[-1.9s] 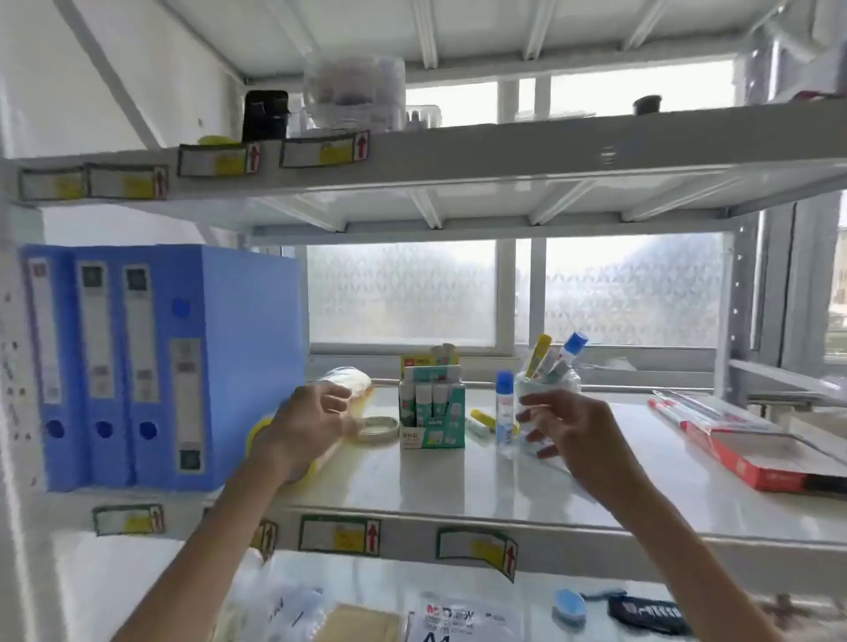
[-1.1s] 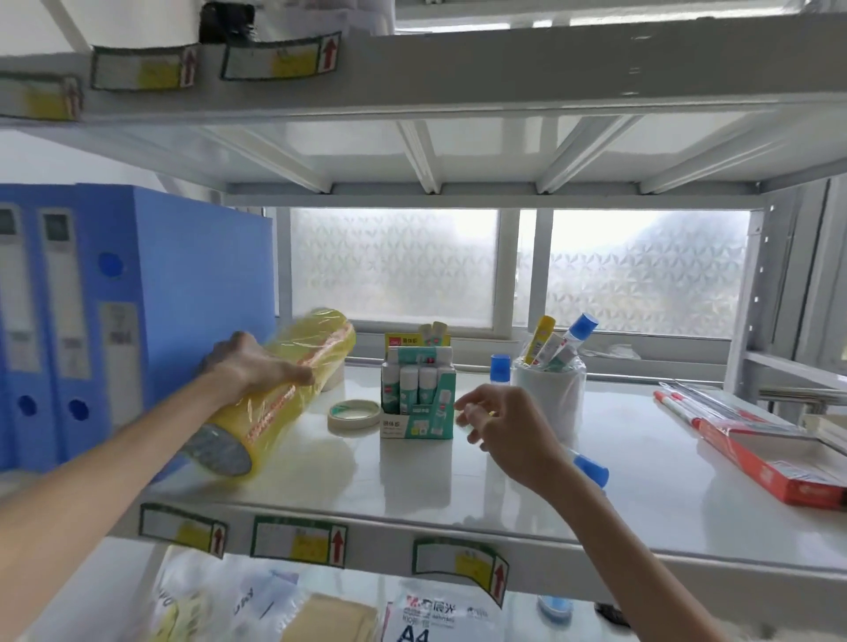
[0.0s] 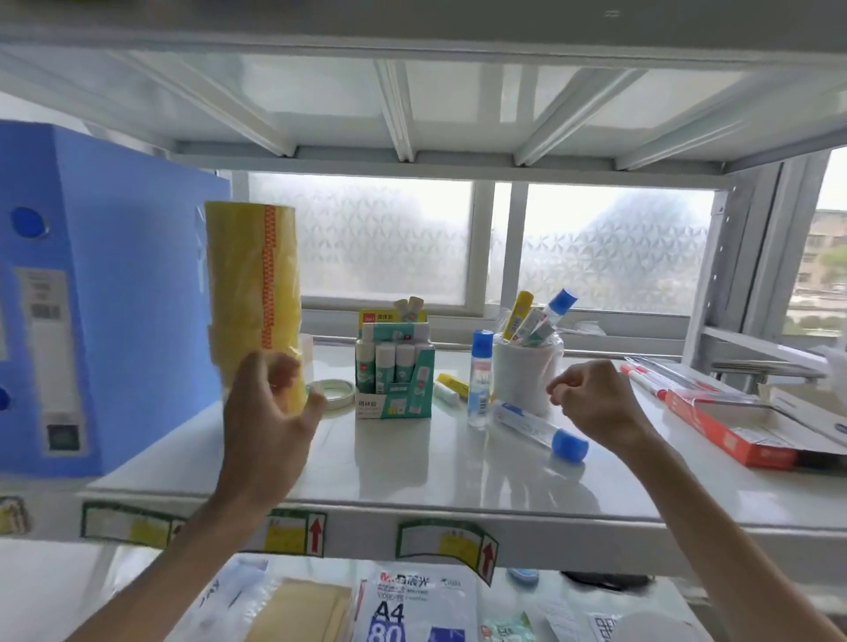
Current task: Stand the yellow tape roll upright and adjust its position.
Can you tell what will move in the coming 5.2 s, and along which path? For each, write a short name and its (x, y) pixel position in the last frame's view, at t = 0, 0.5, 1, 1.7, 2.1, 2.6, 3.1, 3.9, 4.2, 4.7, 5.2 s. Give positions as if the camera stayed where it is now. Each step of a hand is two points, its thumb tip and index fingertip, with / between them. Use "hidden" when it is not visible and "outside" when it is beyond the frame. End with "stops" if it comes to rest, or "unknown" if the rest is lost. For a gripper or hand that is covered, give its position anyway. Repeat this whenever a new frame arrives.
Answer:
wrapped stack of white tape rolls: (527, 375) (527, 375) (527, 375) (527, 375) (531, 373) (610, 381) stops
clear glue bottle with blue cap: (480, 380) (480, 380) (497, 377) (505, 390) (505, 390) (505, 390) (521, 386) (645, 396) stops
clear glue bottle with blue cap: (540, 432) (530, 421) (569, 397) (560, 397) (560, 397) (560, 397) (560, 396) (684, 402) (685, 379) stops
yellow glue stick: (454, 387) (454, 387) (454, 387) (454, 387) (454, 387) (454, 387) (454, 387) (454, 387) (453, 383) (451, 376) (611, 424)
small white glue stick: (446, 394) (446, 394) (446, 394) (446, 394) (446, 394) (446, 394) (446, 394) (446, 394) (466, 392) (503, 389) (546, 385)
left hand: (328, 387)/(298, 367) (498, 419)/(462, 398) (505, 407)/(490, 394) (406, 390)/(362, 341) (400, 398)/(355, 370) (470, 410)/(444, 370) (532, 414)/(518, 400) (633, 433)/(612, 407) (490, 396)/(475, 368) (469, 400)/(469, 393) (555, 374)/(536, 395)
right hand: (564, 391)/(553, 402) (540, 430)/(538, 413) (556, 404)/(571, 384) (589, 391)/(581, 354) (520, 371)/(519, 345) (589, 388)/(599, 363) (534, 414)/(542, 400) (655, 435)/(673, 423) (643, 406)/(658, 398) (488, 383)/(500, 384) (615, 450)/(617, 423)

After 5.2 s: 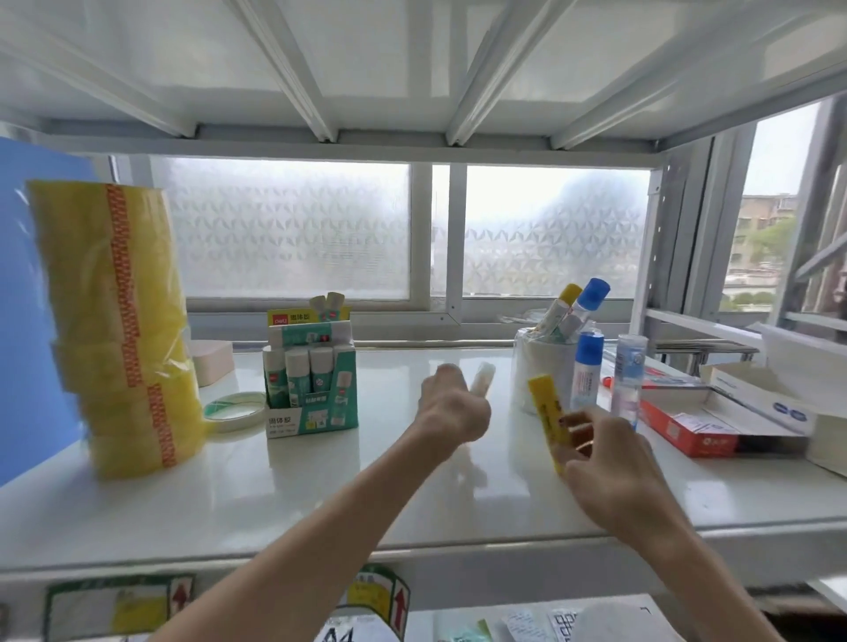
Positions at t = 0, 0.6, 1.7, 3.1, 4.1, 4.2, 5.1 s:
tall stack of yellow tape rolls: (119, 331) (119, 331) (119, 331) (219, 323) (378, 308) stops
green glue stick display box: (311, 379) (311, 379) (447, 370) (474, 364) stops
thin white tape roll: (234, 412) (234, 412) (234, 412) (416, 450) (498, 445) stops
yellow glue stick: (551, 422) (621, 418) stops
small white glue stick: (480, 384) (578, 417) stops
left hand: (489, 372)/(471, 395) (575, 440)/(549, 409) (406, 367)/(432, 368) (265, 360)/(182, 341) (418, 346)/(353, 329) (418, 345)/(354, 326) (406, 310)/(373, 312)
right hand: (554, 453)/(556, 421) (601, 460)/(647, 416) (467, 372)/(476, 365) (422, 455)/(425, 460) (506, 452)/(501, 431) (549, 429)/(553, 434) (390, 245)/(409, 287)

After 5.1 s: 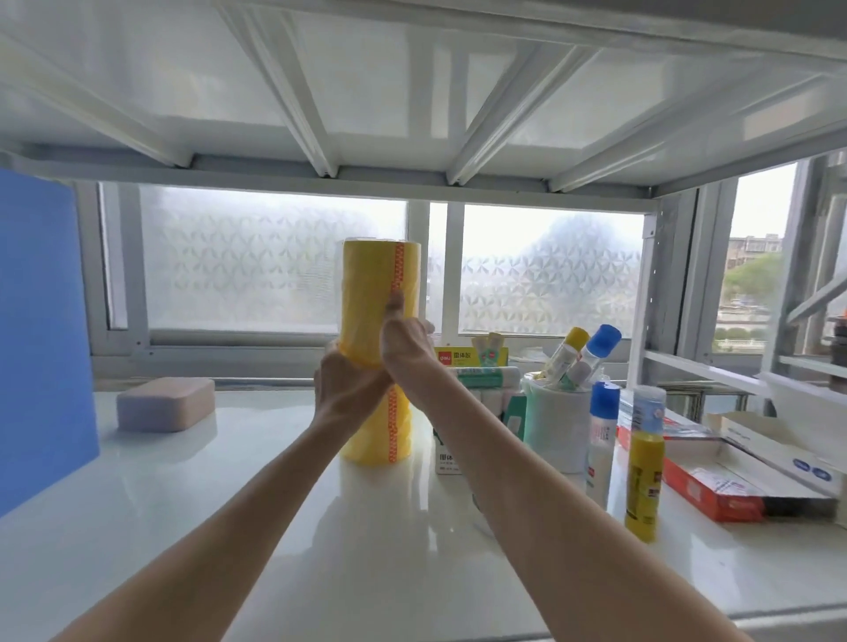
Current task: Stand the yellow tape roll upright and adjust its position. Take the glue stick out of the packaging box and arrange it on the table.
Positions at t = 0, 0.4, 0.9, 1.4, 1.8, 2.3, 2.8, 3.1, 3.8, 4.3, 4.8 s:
small white glue stick: (560, 363) (560, 363) (560, 363) (560, 363) (560, 363) (560, 363) (560, 363) (560, 363) (559, 361) (553, 372) (576, 459)
green and white glue stick: (482, 379) (482, 379) (482, 379) (482, 379) (487, 378) (460, 333) (448, 405) (449, 414) stops
left hand: (410, 355)/(372, 355) (416, 360)/(363, 350) (407, 357)/(377, 360) (413, 375)/(337, 359) (483, 363)/(490, 336) (471, 347)/(458, 337) (461, 420)/(447, 402) (461, 430)/(447, 423) (461, 437)/(440, 419) (587, 387)/(567, 359) (603, 469)/(582, 455)
right hand: (394, 286)/(410, 329) (415, 290)/(383, 332) (394, 310)/(393, 349) (725, 452)/(714, 455) (630, 375)/(601, 366) (568, 341)/(538, 342) (597, 297)/(567, 301) (627, 297)/(620, 310) (557, 356)/(557, 350) (576, 362)/(545, 345) (620, 317)/(607, 316)

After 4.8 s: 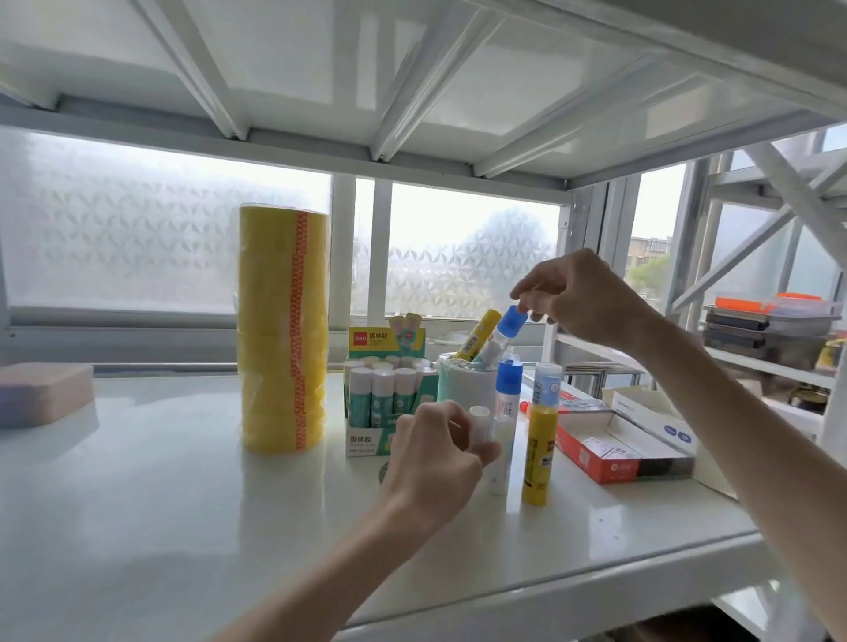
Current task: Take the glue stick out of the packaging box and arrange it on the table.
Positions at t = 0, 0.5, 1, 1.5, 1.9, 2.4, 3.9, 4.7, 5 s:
clear glue bottle with blue cap: (545, 393) (545, 393) (545, 393) (545, 393) (545, 393) (553, 366) (552, 307) (557, 408) (560, 410)
blue-capped glue bottle with blue label: (502, 336) (497, 334) (559, 271) (576, 425) (551, 428) stops
small white glue stick: (479, 434) (477, 445) (479, 448) (483, 449) (481, 450) (463, 483) stops
left hand: (503, 443)/(485, 430) (498, 467)/(487, 444) (520, 452)/(469, 399) (506, 481)/(462, 410) (507, 486)/(468, 418) (511, 409)/(460, 363) (423, 381)/(423, 383) (533, 383)/(487, 380) (521, 381)/(500, 372)
right hand: (525, 298)/(513, 296) (490, 327)/(506, 324) (571, 238)/(588, 216) (573, 398)/(563, 379) (550, 398)/(542, 358) (561, 330)/(548, 321) (545, 286)/(545, 268) (537, 408)/(536, 392) (534, 436)/(546, 396)

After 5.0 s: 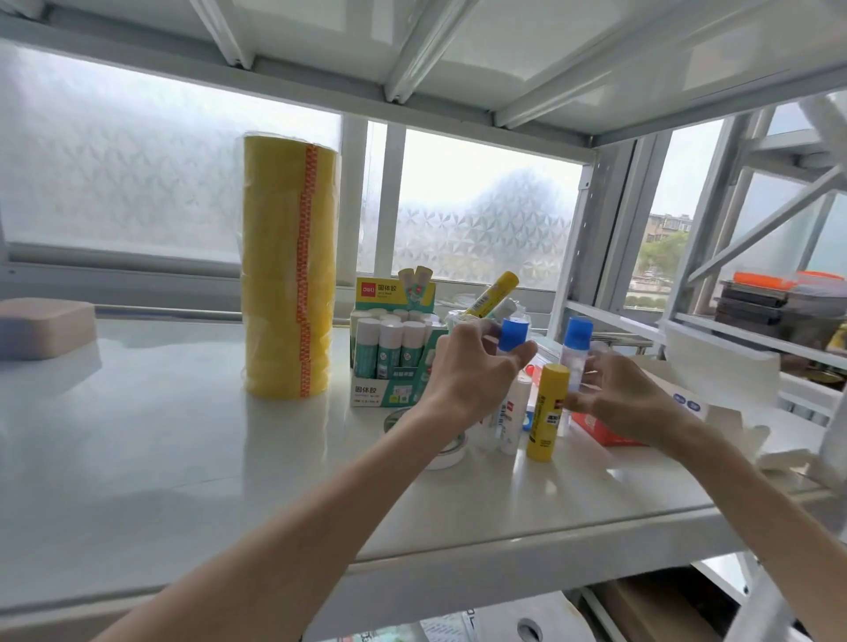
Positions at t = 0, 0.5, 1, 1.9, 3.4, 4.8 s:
clear glue bottle with blue cap: (572, 371) (577, 345) stops
blue-capped glue bottle with blue label: (529, 418) (529, 418) (580, 420) (590, 368) stops
yellow glue stick: (492, 295) (492, 295) (492, 295) (492, 295) (598, 435) (575, 434)
green and white glue stick: (502, 311) (502, 311) (502, 311) (502, 311) (502, 311) (420, 268)
left hand: (535, 338)/(513, 330) (526, 341)/(509, 328) (531, 343)/(511, 336) (492, 320)/(481, 331) (511, 277)/(499, 273) (401, 250)/(385, 244)
right hand: (542, 396)/(557, 358) (537, 430)/(527, 414) (584, 424)/(569, 417) (660, 355)/(665, 327) (568, 459)/(581, 441) (411, 272)/(417, 239)

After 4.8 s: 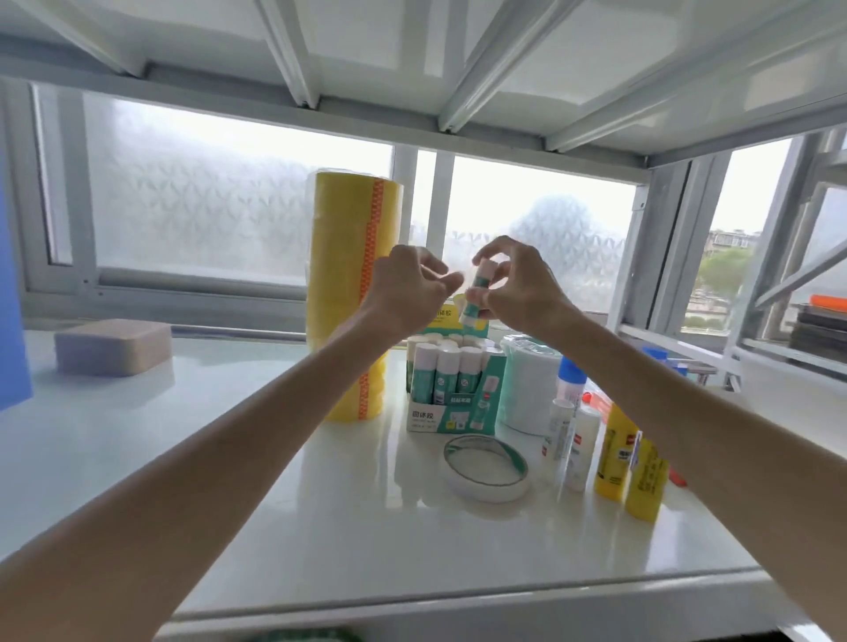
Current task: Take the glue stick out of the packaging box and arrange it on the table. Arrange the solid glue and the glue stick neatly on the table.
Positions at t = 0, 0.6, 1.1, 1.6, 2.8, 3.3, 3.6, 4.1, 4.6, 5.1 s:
tall stack of yellow tape rolls: (352, 294) (352, 294) (352, 294) (352, 294) (129, 288) (126, 287) (122, 285) (111, 285) stops
green glue stick display box: (454, 376) (454, 376) (454, 376) (449, 372) (402, 373) (271, 367) (244, 364) (250, 360) stops
thin white tape roll: (486, 467) (486, 467) (486, 467) (486, 467) (486, 467) (486, 467) (486, 467) (471, 467) (349, 440) (350, 458)
green and white glue stick: (478, 294) (473, 362) (475, 372) hidden hidden hidden hidden hidden hidden hidden
left hand: (462, 277)/(445, 271) (415, 344)/(422, 340) (437, 345)/(431, 349) (386, 346)/(297, 312) (176, 356)/(102, 324) (172, 362)/(84, 341) (153, 369)/(70, 332) (310, 353)/(288, 312) (361, 447)/(378, 429) (347, 480)/(348, 474)
right hand: (470, 298)/(476, 265) (469, 344)/(468, 347) (505, 343)/(488, 347) (454, 388)/(496, 353) (421, 361)/(448, 347) (302, 370)/(331, 346) (266, 372)/(299, 343) (456, 465)/(464, 456) (364, 461)/(349, 483) (499, 357)/(503, 337)

